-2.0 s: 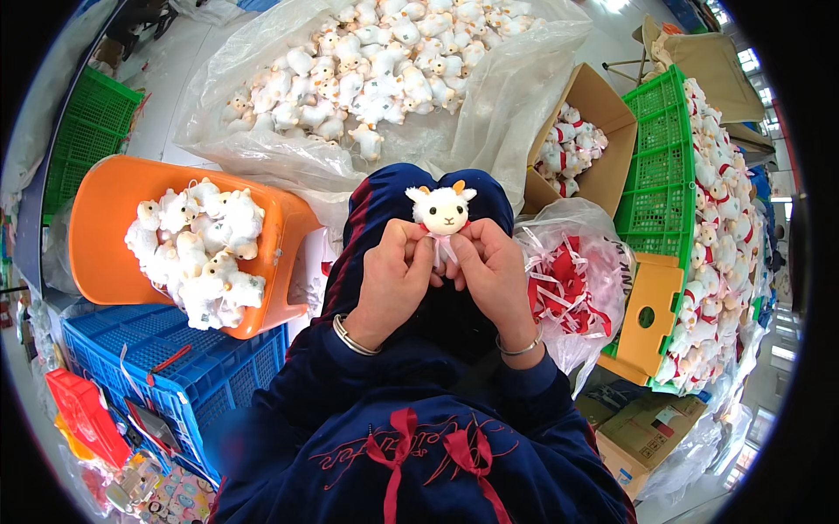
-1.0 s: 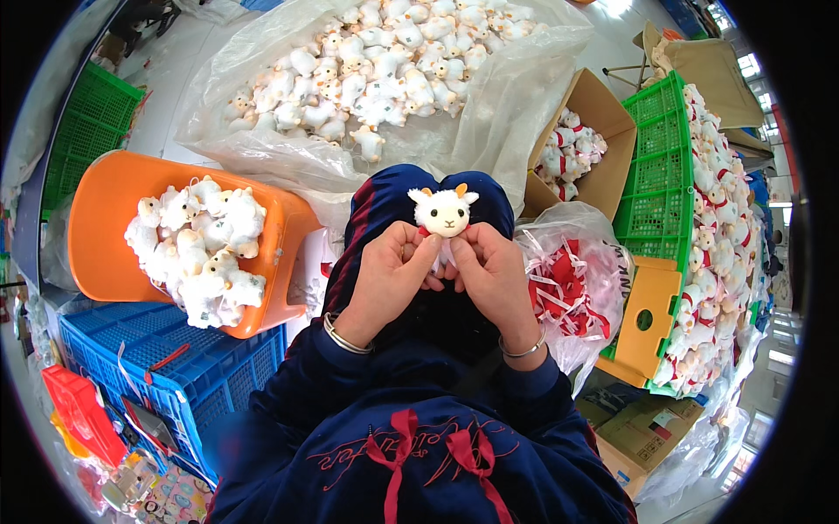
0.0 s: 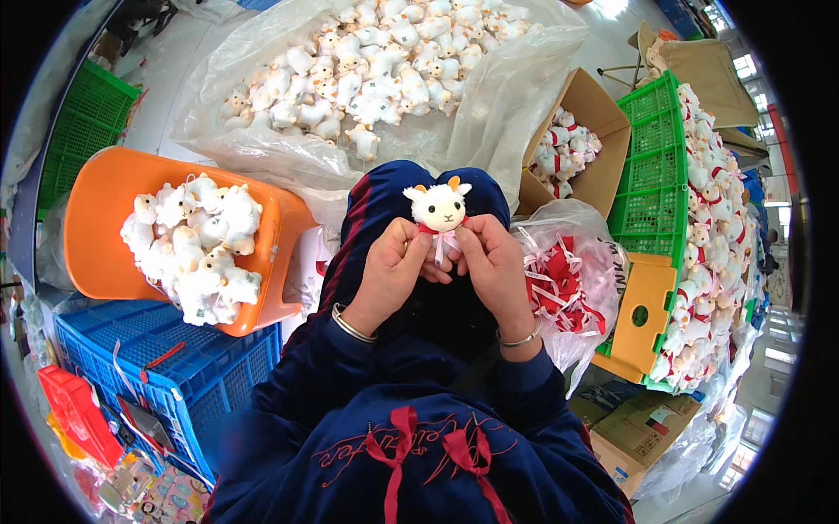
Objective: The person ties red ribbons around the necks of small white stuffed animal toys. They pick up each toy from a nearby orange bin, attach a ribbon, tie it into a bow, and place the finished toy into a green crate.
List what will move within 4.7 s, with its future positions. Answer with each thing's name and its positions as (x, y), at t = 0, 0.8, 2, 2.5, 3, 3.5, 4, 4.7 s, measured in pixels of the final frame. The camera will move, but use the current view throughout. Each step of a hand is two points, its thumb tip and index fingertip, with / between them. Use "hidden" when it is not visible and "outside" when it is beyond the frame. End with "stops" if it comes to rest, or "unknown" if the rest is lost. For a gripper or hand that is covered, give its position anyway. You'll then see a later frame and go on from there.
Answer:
white plush goat with red ribbon: (439, 223) (434, 222) (439, 220) (437, 221) (438, 213) (459, 223) (488, 222) (506, 218)
left hand: (426, 235)/(424, 243) (433, 238)/(427, 233) (429, 230)/(426, 239) (427, 247)/(417, 208) (431, 230)/(421, 223) (453, 259)/(443, 224) (467, 261)/(471, 225) (469, 218)/(484, 230)
right hand: (458, 230)/(455, 234) (453, 228)/(448, 234) (455, 228)/(456, 233) (444, 257)/(453, 204) (439, 252)/(460, 211) (454, 261)/(476, 214) (474, 262)/(500, 225) (491, 252)/(513, 247)

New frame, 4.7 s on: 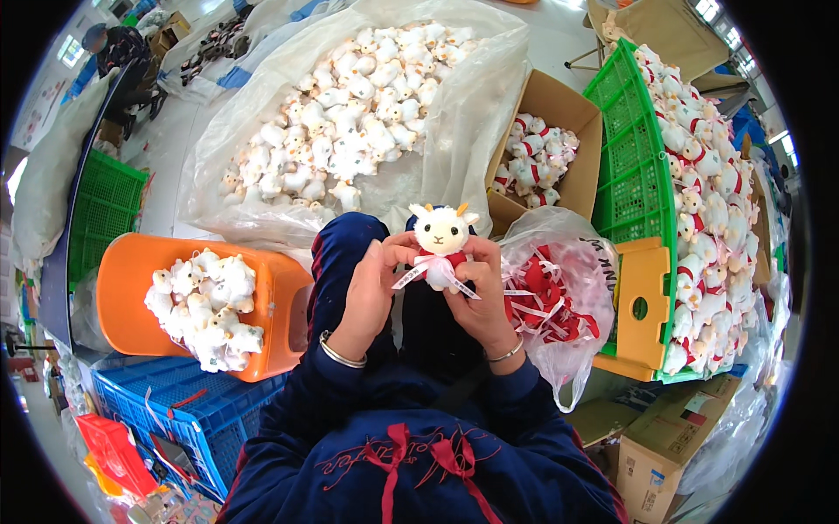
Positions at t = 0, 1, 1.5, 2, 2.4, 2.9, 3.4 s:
white plush goat with red ribbon: (442, 246) (438, 244) (429, 241) (429, 245) (429, 255) (430, 270) (421, 241)
left hand: (401, 255)/(420, 262) (432, 260)/(429, 243) (429, 245)/(432, 229) (440, 257)/(428, 233) (440, 268)/(434, 252) (438, 275)/(435, 262) (421, 259)/(420, 228)
right hand: (441, 280)/(454, 272) (443, 287)/(456, 244) (457, 282)/(466, 239) (450, 250)/(457, 248) (447, 253)/(438, 237) (430, 258)/(435, 258) (488, 198)/(470, 201)

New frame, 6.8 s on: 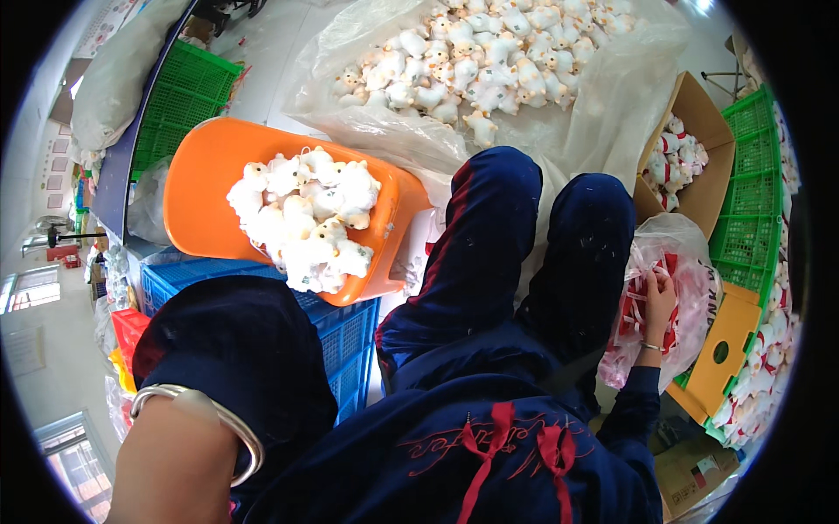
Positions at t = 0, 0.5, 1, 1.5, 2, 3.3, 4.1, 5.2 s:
white plush goat: hidden hidden hidden hidden hidden hidden (261, 232) (539, 269)
white plush goat: hidden hidden hidden hidden hidden hidden (293, 268) (546, 320)
right hand: (650, 271)/(651, 273) (650, 265)/(651, 265) (654, 256)/(652, 257) (650, 258)/(650, 264) (653, 259)/(650, 267) (678, 265)/(673, 270) (686, 270)/(684, 267) (680, 289)/(678, 286)

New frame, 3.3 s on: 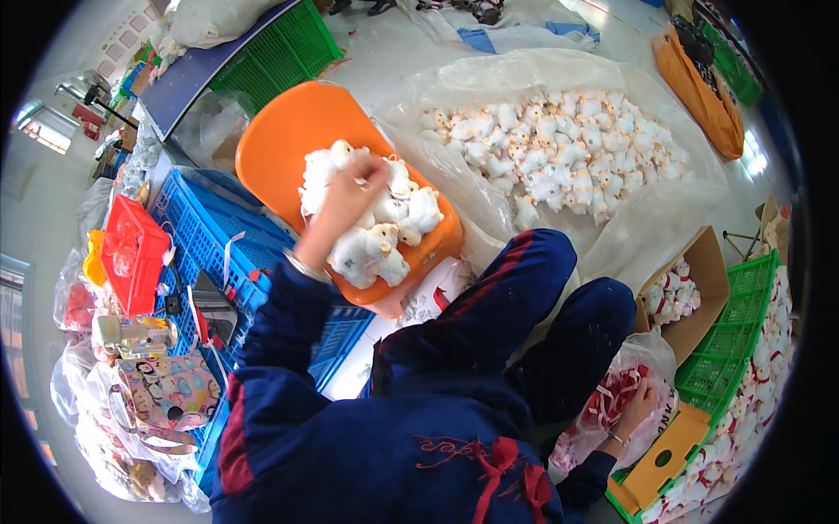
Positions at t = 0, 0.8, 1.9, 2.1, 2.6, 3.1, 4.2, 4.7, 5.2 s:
white plush goat: hidden (327, 203) (543, 336) (547, 335) stops
white plush goat: hidden (345, 248) (538, 377) stops
red ribbon with pale pink ties: hidden hidden hidden hidden hidden (668, 399) (591, 323) (580, 298) (579, 290)
left hand: (383, 175)/(383, 170) (362, 236)/(356, 207) (519, 382)/(530, 356) (521, 364)/(529, 344) (541, 306)/(547, 310) (547, 307)/(554, 312) (577, 335)/(582, 322) (577, 295)/(585, 297) (564, 271)/(560, 256)
right hand: (644, 378)/(638, 382) (649, 384)/(648, 383) (641, 397)/(639, 395) (622, 385)/(624, 384) (636, 389)/(635, 390) (661, 402)/(658, 398) (591, 321)/(599, 330) (612, 322)/(633, 307) (601, 305)/(602, 296)

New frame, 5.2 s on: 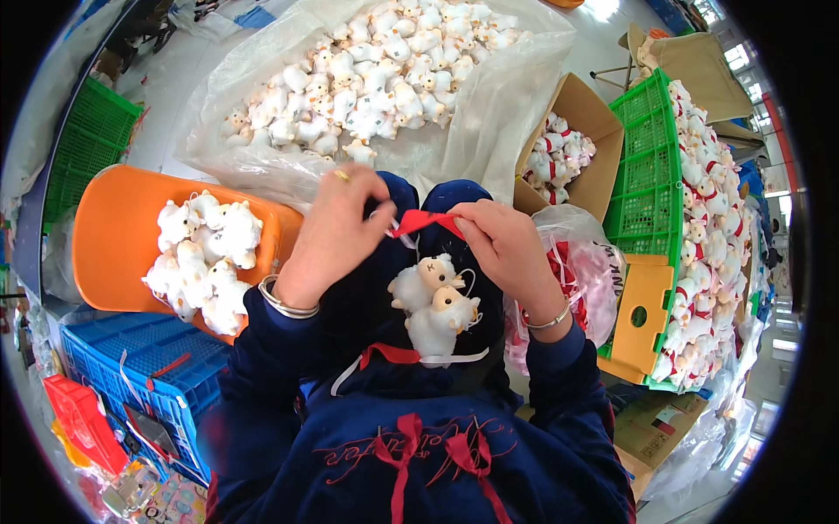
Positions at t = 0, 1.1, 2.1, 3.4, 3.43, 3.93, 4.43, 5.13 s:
white plush goat: (422, 282) (413, 285) (443, 277) (408, 271) (407, 270) (414, 237) (421, 235) (417, 229)
red ribbon with pale pink ties: (427, 221) (379, 194) (453, 258) (453, 258) (453, 258) (450, 242) (451, 231) (440, 228)
left hand: (396, 213)/(384, 198) (362, 174)/(367, 176) (420, 278)/(429, 263) (393, 277)/(415, 249) (394, 274)/(415, 247) (422, 237)/(417, 227) (419, 239)/(396, 244) (394, 230)/(390, 232)
right hand: (460, 227)/(456, 217) (411, 273)/(449, 262) (460, 295)/(436, 243) (478, 192)/(465, 186) (468, 208)/(457, 204) (441, 237)/(448, 240) (440, 233)/(443, 236) (432, 233)/(434, 226)

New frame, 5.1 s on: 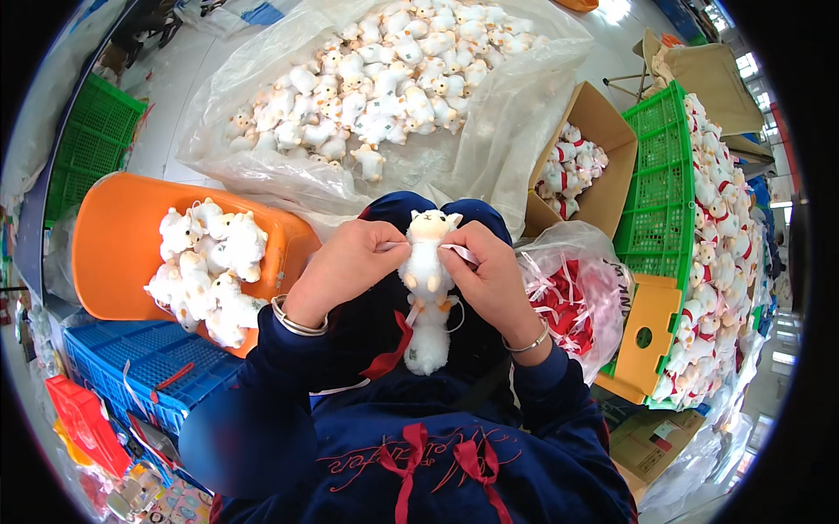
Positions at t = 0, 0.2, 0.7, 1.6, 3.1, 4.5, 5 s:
white plush goat: (429, 253) (427, 253) (432, 253) (441, 257) (442, 251) (446, 253) (438, 257)
red ribbon with pale pink ties: (452, 250) (448, 250) (447, 244) (423, 234) (450, 248) (448, 243) (449, 260)
left hand: (405, 251)/(400, 252) (399, 246)/(393, 245) (428, 247)/(429, 252) (445, 251)/(443, 246) (438, 247)/(437, 237) (432, 256)/(429, 246) (433, 253)/(444, 241)
right hand: (444, 256)/(446, 248) (442, 254)/(444, 246) (448, 248)/(449, 241) (449, 237)/(439, 227) (481, 270)/(474, 277) (482, 208)/(480, 220) (437, 253)/(444, 239)

